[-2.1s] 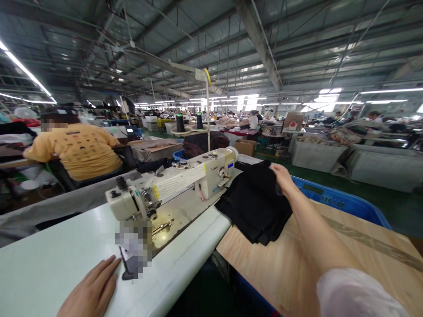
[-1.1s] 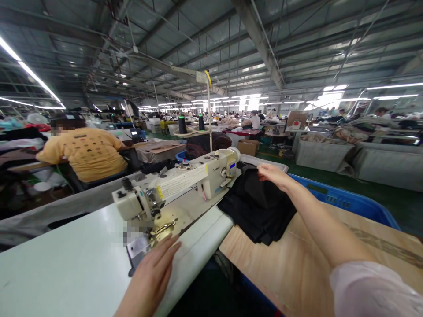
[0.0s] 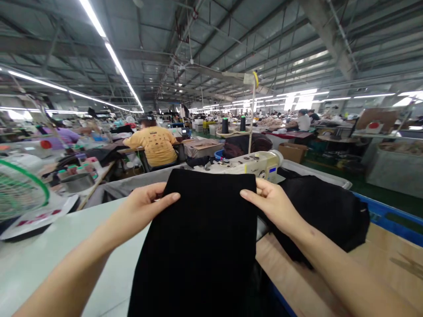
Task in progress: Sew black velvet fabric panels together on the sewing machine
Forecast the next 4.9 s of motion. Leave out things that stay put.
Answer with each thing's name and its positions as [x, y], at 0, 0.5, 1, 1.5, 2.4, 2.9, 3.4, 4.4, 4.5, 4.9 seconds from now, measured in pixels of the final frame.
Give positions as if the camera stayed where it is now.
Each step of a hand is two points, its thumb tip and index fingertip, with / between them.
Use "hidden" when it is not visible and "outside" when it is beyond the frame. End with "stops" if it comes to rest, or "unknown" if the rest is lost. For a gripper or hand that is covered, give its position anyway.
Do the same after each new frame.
black velvet fabric panel: [200, 247] [100, 266] [167, 291] [166, 266] [186, 254] [190, 247] [190, 244] [188, 241] [187, 243] [186, 247]
right hand: [239, 192]/[241, 194] [209, 209]/[202, 206] [208, 283]/[215, 297] [188, 233]/[188, 233] [215, 219]/[217, 217] [217, 216]/[220, 212] [218, 215]/[221, 212] [217, 212]/[220, 211] [217, 212]/[220, 211] [217, 213]/[219, 206]

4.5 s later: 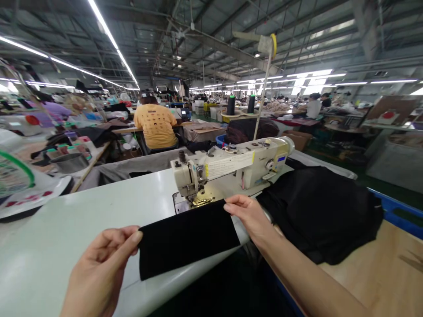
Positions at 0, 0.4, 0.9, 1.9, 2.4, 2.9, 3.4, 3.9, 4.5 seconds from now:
black velvet fabric panel: [188, 239] [187, 243] [139, 253] [172, 257] [172, 254] [166, 234] [161, 206] [156, 202] [136, 212]
right hand: [224, 207]/[226, 205] [224, 208]/[225, 199] [204, 244]/[206, 237] [213, 258]/[209, 264] [213, 260]/[205, 265] [209, 252]/[200, 252] [197, 215]/[194, 218] [236, 208]/[230, 204] [296, 203]/[298, 206]

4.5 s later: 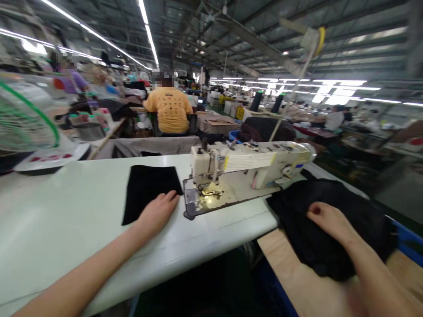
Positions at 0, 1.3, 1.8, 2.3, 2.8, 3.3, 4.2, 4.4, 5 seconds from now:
black velvet fabric panel: [330, 222] [222, 231] [165, 284] [179, 260] [176, 237] [182, 245] [194, 227] [202, 226] [203, 223]
left hand: [167, 207]/[177, 204] [190, 184]/[182, 198] unknown
right hand: [310, 213]/[311, 216] [246, 197]/[244, 199] [321, 232]/[309, 219] [223, 246]/[231, 254] [205, 212]/[209, 213] [222, 213]/[224, 207] [236, 204]/[237, 200] [237, 203]/[240, 202] [239, 205]/[243, 203]

